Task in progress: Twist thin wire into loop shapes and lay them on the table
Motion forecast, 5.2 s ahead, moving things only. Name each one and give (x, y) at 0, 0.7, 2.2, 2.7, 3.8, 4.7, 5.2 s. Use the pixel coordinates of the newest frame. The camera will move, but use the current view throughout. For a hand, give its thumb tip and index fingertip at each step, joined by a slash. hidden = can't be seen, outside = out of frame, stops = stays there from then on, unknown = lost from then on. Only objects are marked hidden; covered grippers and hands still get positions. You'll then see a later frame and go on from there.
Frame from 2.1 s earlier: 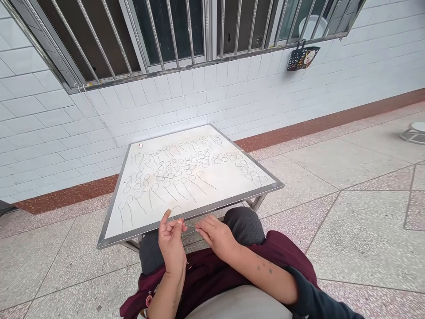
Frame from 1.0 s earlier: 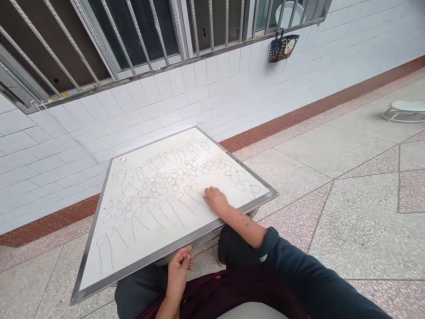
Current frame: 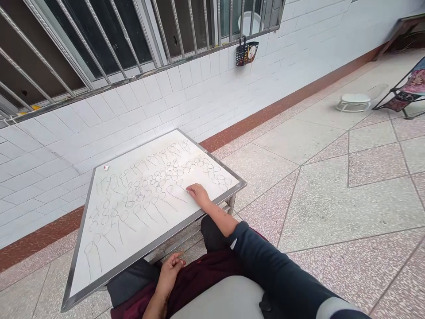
thin wire loop with twisted stem: hidden (222, 183) (155, 249) (154, 249) (157, 244) (147, 256) (147, 255)
left hand: (184, 258)/(184, 253) (177, 246)/(179, 242) (155, 257)/(150, 232) (148, 253)/(144, 233) (150, 248)/(146, 233) (131, 250)/(124, 237) (128, 250)/(120, 239)
right hand: (189, 191)/(186, 190) (221, 189)/(220, 192) (155, 246)/(151, 233) (159, 248)/(161, 243) (161, 243)/(164, 246) (159, 259)/(157, 257) (164, 259)/(162, 260)

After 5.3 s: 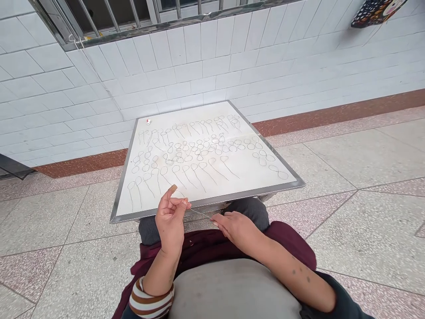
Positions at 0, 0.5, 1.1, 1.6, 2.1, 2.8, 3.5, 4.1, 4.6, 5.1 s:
thin wire loop with twisted stem: (199, 211) (203, 209) (204, 208) (204, 208) (205, 208) (203, 208) (196, 185) (182, 168) (177, 174) (191, 178)
left hand: (186, 199)/(175, 186) (204, 204)/(195, 190) (202, 204)/(195, 190) (203, 204)/(196, 192) (205, 206)/(197, 193) (201, 202)/(193, 190) (193, 176)/(186, 168) (180, 160)/(174, 152) (178, 167)/(170, 159) (188, 171)/(180, 160)
right hand: (217, 221)/(215, 223) (206, 213)/(200, 204) (209, 211)/(205, 212) (208, 210)/(205, 214) (207, 210)/(205, 217) (209, 210)/(200, 210) (207, 186)/(200, 185) unknown

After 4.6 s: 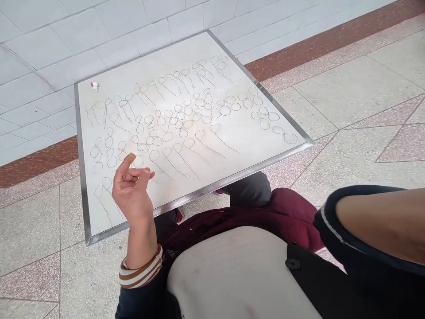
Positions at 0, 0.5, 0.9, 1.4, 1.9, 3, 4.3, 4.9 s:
thin wire loop with twisted stem: (155, 174) (176, 182) (173, 166) (192, 148) (185, 154) (211, 129) (235, 129) (235, 129)
left hand: (152, 170)/(136, 159) (168, 179)/(151, 160) (170, 167)/(153, 146) (146, 144)/(136, 134) (169, 144)/(147, 129) (181, 149)/(171, 139) (181, 149)/(176, 143) (184, 150)/(179, 142)

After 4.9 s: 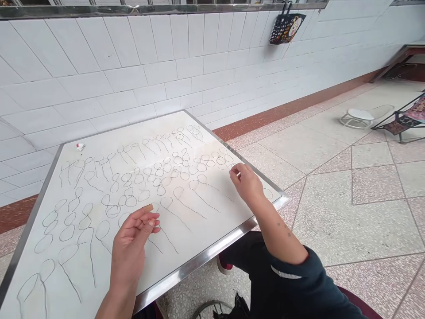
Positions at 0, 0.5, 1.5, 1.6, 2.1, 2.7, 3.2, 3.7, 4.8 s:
thin silver wire: (232, 172) (172, 216) (169, 221) (168, 219) (163, 224) (163, 227) (161, 221) (151, 231) (147, 237)
left hand: (152, 219)/(149, 208) (164, 222)/(160, 207) (162, 225)/(158, 207) (162, 226)/(156, 205) (159, 224)/(152, 209) (158, 224)/(152, 210) (153, 224)/(148, 212) (138, 223)/(132, 212) (132, 224)/(123, 217)
right hand: (231, 173)/(231, 176) (176, 222)/(178, 223) (171, 219)/(173, 224) (172, 216)/(174, 221) (167, 227)/(165, 224) (168, 227)/(166, 231) (171, 221)/(168, 215) (160, 243)/(166, 232) (161, 242)/(156, 240)

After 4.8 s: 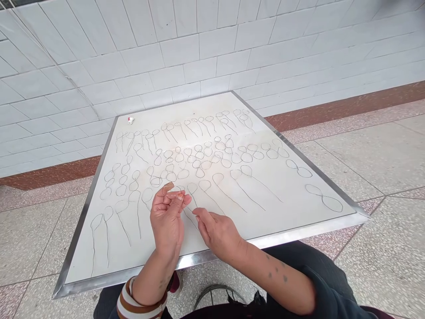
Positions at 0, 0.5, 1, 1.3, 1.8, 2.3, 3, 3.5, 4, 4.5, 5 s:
thin silver wire: (190, 209) (204, 205) (209, 205) (209, 204) (212, 207) (220, 205) (210, 214) (207, 219) stops
left hand: (180, 194)/(171, 185) (207, 203)/(191, 184) (211, 206)/(198, 186) (211, 205)/(200, 187) (212, 210)/(202, 188) (221, 221)/(215, 198) (212, 211)/(201, 191) (202, 204)/(200, 192) stops
right hand: (201, 217)/(195, 215) (204, 204)/(199, 201) (208, 200)/(203, 197) (210, 201)/(206, 201) (214, 195)/(210, 198) (221, 186)/(218, 189) (206, 204)/(208, 198) (205, 207)/(203, 205) (203, 206)/(202, 206) (204, 205)/(201, 205) (204, 204)/(203, 202)

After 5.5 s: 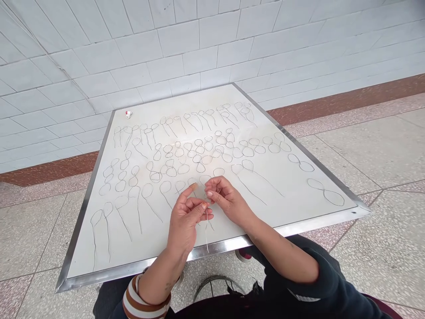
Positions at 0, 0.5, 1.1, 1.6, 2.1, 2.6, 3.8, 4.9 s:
thin silver wire: (207, 215) (201, 206) (204, 203) (204, 202) (206, 202) (196, 205) (210, 206) (214, 198)
left hand: (206, 203)/(197, 186) (201, 202)/(187, 183) (203, 203)/(191, 181) (208, 208)/(195, 184) (209, 207)/(198, 186) (192, 197)/(177, 181) (210, 207)/(198, 188) (211, 194)/(200, 180)
right hand: (208, 193)/(207, 188) (207, 199)/(201, 182) (209, 202)/(199, 184) (208, 195)/(199, 190) (209, 192)/(203, 185) (197, 206)/(196, 209) (210, 191)/(208, 196) (223, 198)/(220, 198)

